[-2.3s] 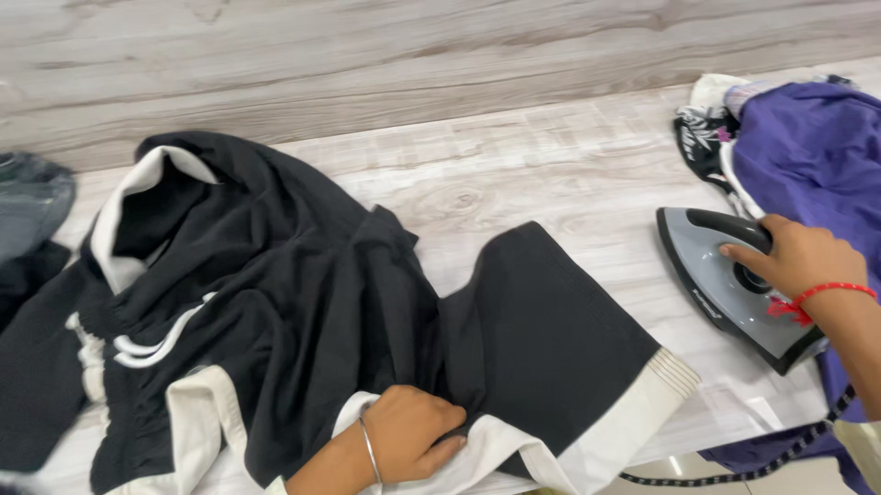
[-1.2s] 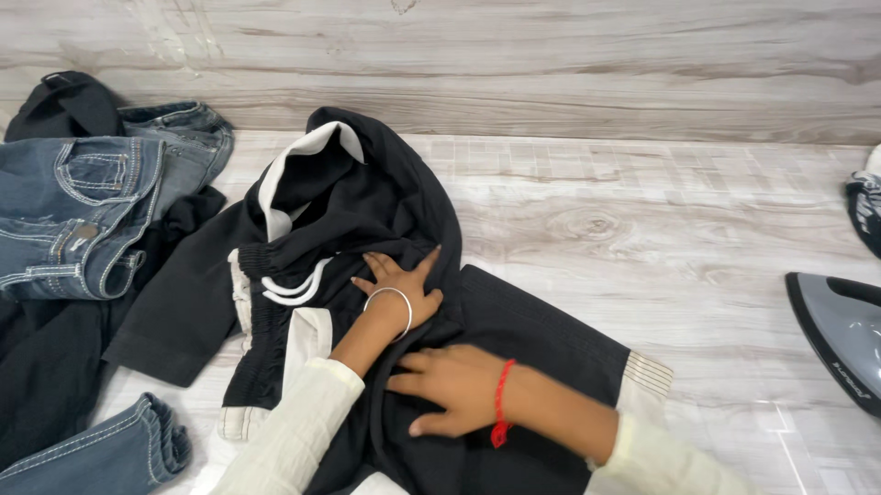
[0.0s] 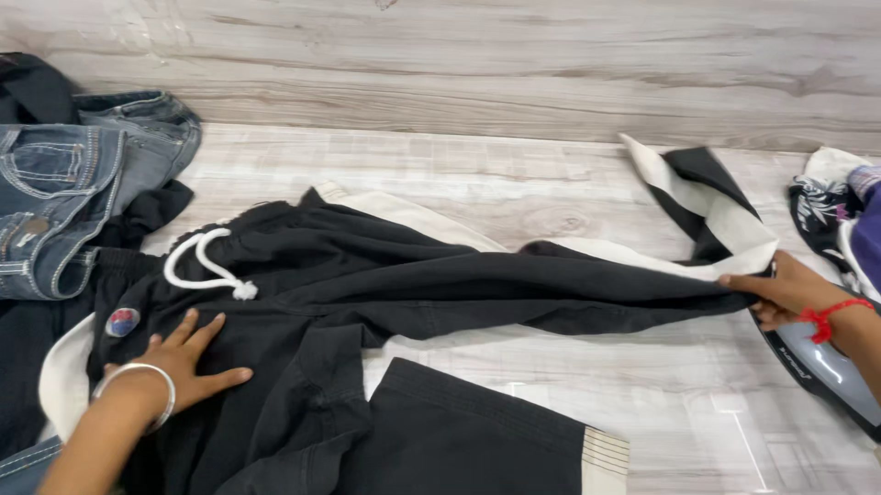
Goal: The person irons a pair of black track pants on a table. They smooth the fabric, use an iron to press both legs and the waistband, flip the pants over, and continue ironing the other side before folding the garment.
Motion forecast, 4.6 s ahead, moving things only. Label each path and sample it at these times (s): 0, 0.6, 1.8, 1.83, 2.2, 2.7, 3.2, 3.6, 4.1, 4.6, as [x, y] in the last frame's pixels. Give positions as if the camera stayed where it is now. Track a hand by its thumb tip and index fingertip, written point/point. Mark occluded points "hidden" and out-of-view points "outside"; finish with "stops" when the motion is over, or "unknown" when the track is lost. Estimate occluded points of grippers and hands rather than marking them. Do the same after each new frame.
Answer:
black track pants with white stripes: [344, 302] [435, 287] [469, 239] [473, 240] [495, 244] [475, 281] [454, 286] [483, 277] stops
gray and black electric iron: [833, 364] [833, 364] [833, 364] [833, 364] [833, 364] outside outside [776, 282] outside outside
left hand: [252, 366]/[223, 321] [400, 224]/[357, 198] [440, 202]/[418, 183] [461, 200]/[440, 180] [490, 273]/[514, 259] [590, 312]/[584, 287] [596, 366]/[590, 299] [609, 379]/[583, 297] [611, 373]/[587, 299] [612, 373]/[589, 299]
right hand: [720, 278]/[754, 263] [722, 280]/[713, 262] [695, 324]/[681, 306] [694, 315]/[676, 298] [854, 311]/[840, 296] outside [778, 285]/[778, 234] [672, 254]/[669, 225] [744, 225]/[750, 203] [785, 238]/[787, 215]

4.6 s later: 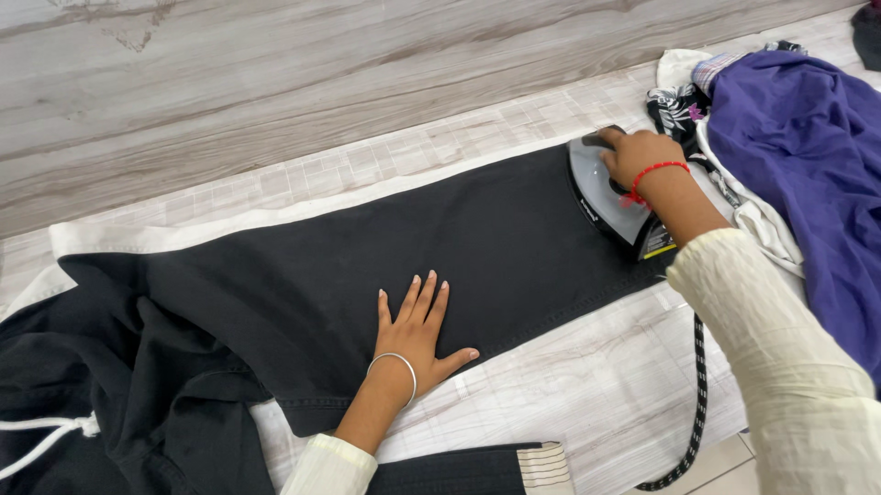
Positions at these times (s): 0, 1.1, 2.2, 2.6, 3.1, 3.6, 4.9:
black track pants with white stripes: [303, 323] [337, 304] [255, 336] [257, 337] [283, 334] [269, 344] [331, 352]
gray and black electric iron: [622, 193] [714, 163] [503, 247] [477, 236] [459, 241] [455, 264] [552, 226]
left hand: [479, 352]/[442, 284] [583, 266]/[535, 212] [414, 378]/[372, 303] [415, 392]/[404, 329] [378, 369]/[388, 340] [396, 400]/[378, 385] [370, 328]/[339, 271]
right hand: [602, 156]/[599, 133] [684, 133]/[680, 105] [511, 207]/[501, 173] [472, 189]/[492, 172] [446, 205]/[474, 186] [445, 231]/[464, 203] [534, 204]/[547, 175]

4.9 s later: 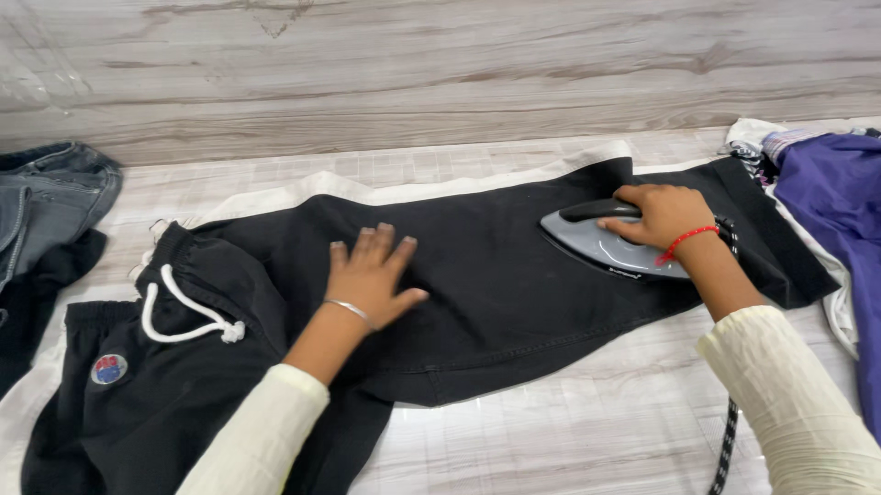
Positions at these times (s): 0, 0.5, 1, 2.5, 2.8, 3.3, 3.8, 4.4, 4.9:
black track pants with white stripes: [385, 316] [363, 316] [349, 310] [320, 312] stops
gray and black electric iron: [619, 239] [617, 241] [550, 234] [493, 286] [513, 269] [422, 300] [468, 234] [600, 240] [351, 267]
left hand: [425, 303]/[409, 248] [356, 306]/[308, 268] [386, 326]/[370, 271] [337, 297]/[319, 258] [336, 294]/[317, 257] [331, 297]/[312, 260] [294, 285]/[270, 256] [428, 372]/[432, 321] [430, 377]/[438, 329]
right hand: [600, 227]/[619, 204] [588, 207]/[622, 200] [521, 205]/[556, 199] [479, 283]/[497, 253] [490, 260]/[520, 241] [401, 299]/[428, 271] [440, 216]/[472, 204] [572, 222]/[604, 202] [332, 275]/[358, 242]

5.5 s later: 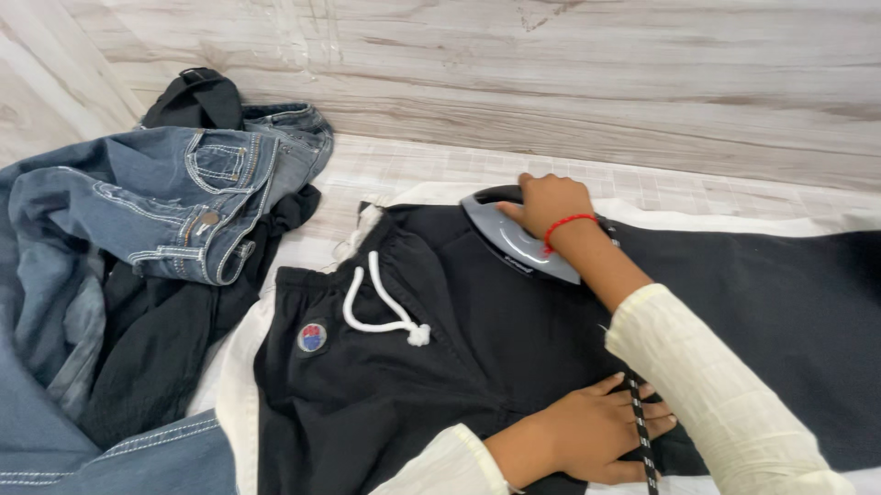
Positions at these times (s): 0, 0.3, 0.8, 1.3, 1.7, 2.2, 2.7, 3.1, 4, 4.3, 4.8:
black track pants with white stripes: [537, 351] [537, 351] [517, 354] [506, 350] [493, 351] [493, 351] [493, 351] [541, 346] [570, 345] [569, 348] [557, 357]
gray and black electric iron: [526, 235] [544, 230] [534, 234] [518, 235] [518, 266] [444, 295] [523, 317] [596, 309] [632, 356] [667, 348] [550, 354]
left hand: [649, 477]/[670, 418] [582, 360]/[571, 350] [324, 294]/[284, 296] [411, 327]/[377, 261] [415, 323]/[377, 255] [370, 268]/[361, 238] [370, 277]/[360, 247] [475, 345]/[457, 292] [567, 476]/[543, 378] outside/[507, 447] outside
right hand: [498, 206]/[530, 192] [523, 210]/[553, 195] [505, 204]/[536, 195] [497, 215]/[528, 201] [521, 258]/[531, 234] [416, 276]/[446, 251] [504, 306]/[535, 285] [565, 282]/[593, 265] [602, 315]/[640, 300] [627, 316]/[659, 295] [541, 302]/[551, 259]

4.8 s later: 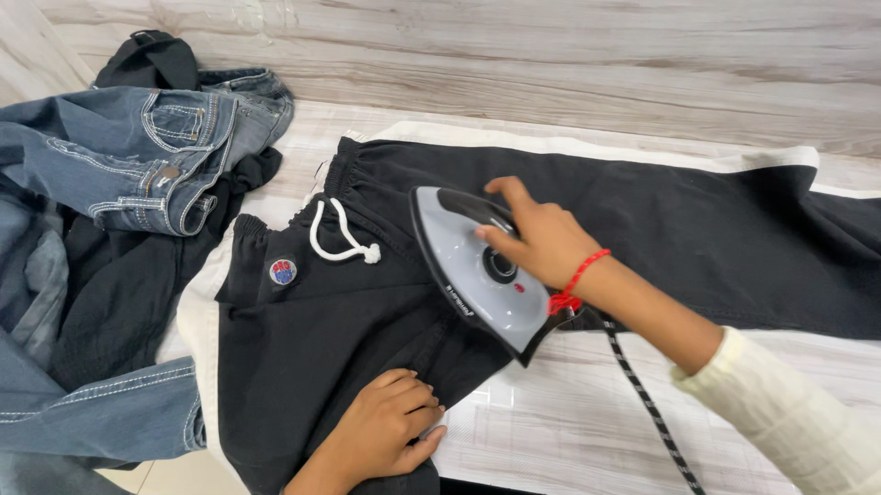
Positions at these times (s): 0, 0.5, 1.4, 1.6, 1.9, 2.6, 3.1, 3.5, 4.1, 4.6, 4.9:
black track pants with white stripes: [489, 268] [479, 264] [506, 273] [506, 278] [510, 282] [538, 240] [520, 207] [511, 209] [515, 237] [552, 223] [542, 205]
gray and black electric iron: [486, 271] [439, 278] [536, 353] [513, 365] [553, 378] outside outside outside stops
left hand: [444, 433]/[440, 415] [434, 431]/[424, 418] [407, 406]/[413, 392] [395, 393]/[411, 355] [413, 384]/[421, 358] [507, 317]/[510, 281] [491, 241]/[483, 214] [489, 213]/[479, 188] [476, 261]/[467, 209] [569, 314]/[578, 268] [523, 225]/[521, 190]
right hand: [484, 236]/[494, 200] [418, 227]/[407, 209] [555, 335]/[490, 337] [523, 344]/[461, 343] [534, 358]/[477, 354] outside/[827, 367] [859, 413]/[859, 344] [474, 476]/[447, 462] [581, 299]/[565, 298] [606, 267]/[603, 227] [566, 415]/[595, 321]

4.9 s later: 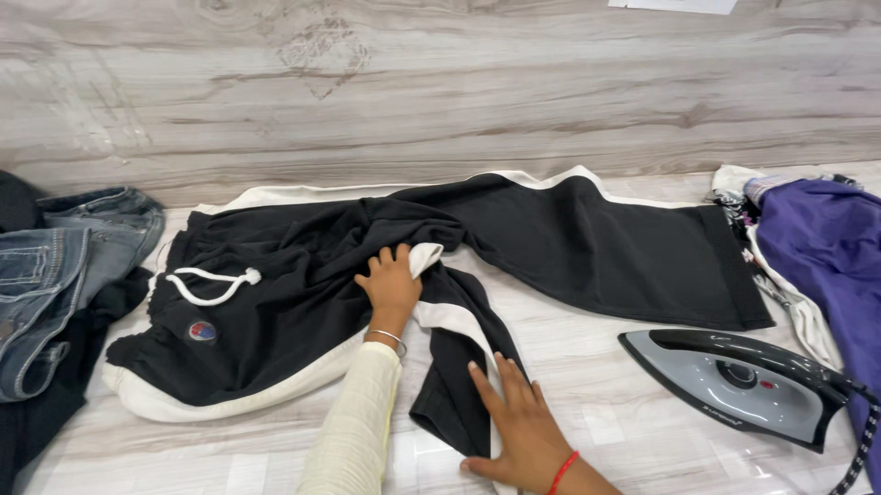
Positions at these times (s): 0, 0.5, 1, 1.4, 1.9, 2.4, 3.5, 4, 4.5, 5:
black track pants with white stripes: [413, 261] [369, 304] [349, 334] [433, 284] [438, 269] [427, 300] [358, 319] [402, 304] [392, 298] [420, 303]
left hand: [413, 278]/[404, 247] [326, 390]/[312, 355] outside/[211, 477] [254, 191]/[231, 153] [398, 260]/[386, 226] [332, 396]/[313, 351] outside [289, 358]/[267, 316] [219, 298]/[205, 269] [444, 230]/[435, 210]
right hand: [469, 452]/[478, 355] [531, 403]/[504, 365] [651, 412]/[618, 388] [742, 290]/[734, 272] [583, 303]/[575, 274] [499, 321]/[496, 307] [422, 159]/[423, 156] [418, 263]/[407, 237] [687, 245]/[709, 251] [698, 214]/[704, 210]

